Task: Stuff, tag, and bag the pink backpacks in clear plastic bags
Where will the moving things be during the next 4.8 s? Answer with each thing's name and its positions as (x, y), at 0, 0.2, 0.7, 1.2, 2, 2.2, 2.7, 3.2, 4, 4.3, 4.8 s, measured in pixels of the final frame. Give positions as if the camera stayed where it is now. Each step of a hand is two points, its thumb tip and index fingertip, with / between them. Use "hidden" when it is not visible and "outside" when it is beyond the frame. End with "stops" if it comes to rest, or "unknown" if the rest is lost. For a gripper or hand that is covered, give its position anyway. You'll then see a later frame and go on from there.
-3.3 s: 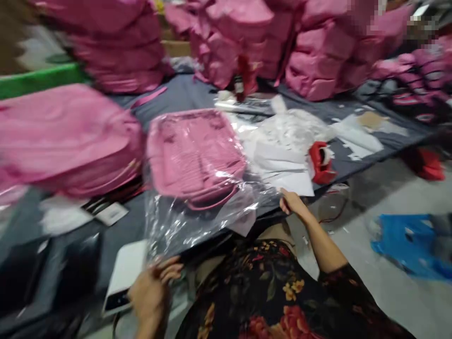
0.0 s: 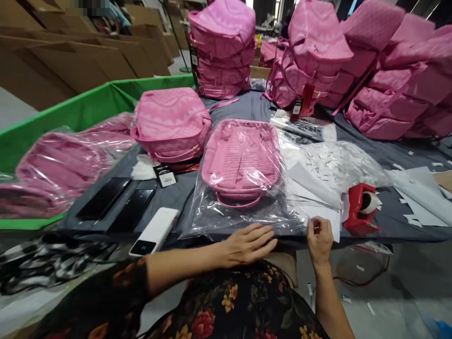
white power bank: (155, 232) (155, 232) (155, 232) (157, 223) (159, 197) stops
left hand: (266, 243)/(277, 239) (200, 217)/(202, 202) (171, 243)/(168, 245) (164, 229)/(144, 219) unknown
right hand: (310, 220)/(309, 220) (301, 220)/(308, 220) (311, 234)/(311, 232) (308, 223)/(312, 223) (297, 207)/(300, 219) (295, 208)/(302, 218) (302, 226)/(302, 224) (314, 192)/(307, 197) (303, 194)/(298, 200) stops

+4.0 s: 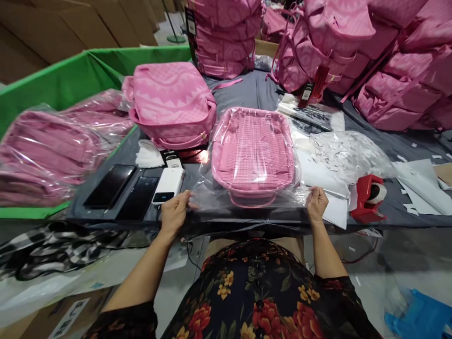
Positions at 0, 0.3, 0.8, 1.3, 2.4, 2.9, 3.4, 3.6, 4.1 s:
left hand: (188, 191)/(194, 195) (247, 198)/(241, 187) (250, 189)/(244, 192) (254, 189)/(244, 192) (256, 191)/(244, 191) (255, 186)/(244, 188) (253, 185)/(246, 189) (242, 186)/(239, 186) (226, 179)/(225, 181)
right hand: (318, 185)/(311, 191) (319, 186)/(311, 192) (321, 187)/(310, 191) (358, 196)/(356, 200) (369, 212)/(369, 226) (267, 191)/(275, 188) (264, 187)/(272, 181) (259, 194)/(269, 182) (355, 191)/(356, 196)

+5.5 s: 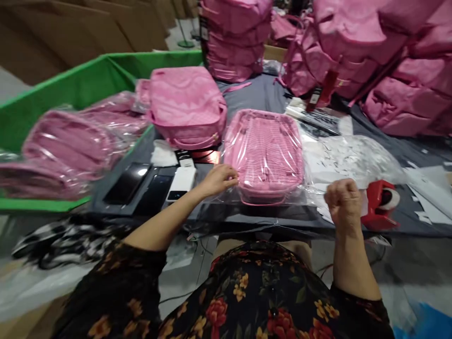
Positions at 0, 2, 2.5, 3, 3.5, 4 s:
pink backpack in clear plastic bag: (265, 155) (272, 162) (273, 157) outside (140, 96) (140, 96)
pink shark-pattern backpack: (186, 106) (186, 106) (186, 106) (186, 106) (189, 105) (242, 160)
left hand: (236, 181)/(234, 182) (240, 171)/(242, 169) (250, 166)/(247, 160) (86, 51)/(100, 57) (224, 132)/(215, 135) (274, 211)/(267, 215)

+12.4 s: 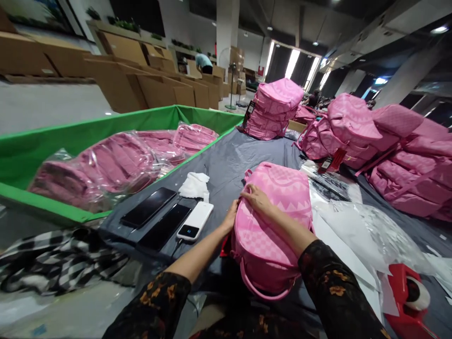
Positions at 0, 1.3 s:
left hand: (245, 206)/(245, 199) (280, 263)/(276, 259)
right hand: (246, 197)/(241, 195) (304, 270)/(298, 262)

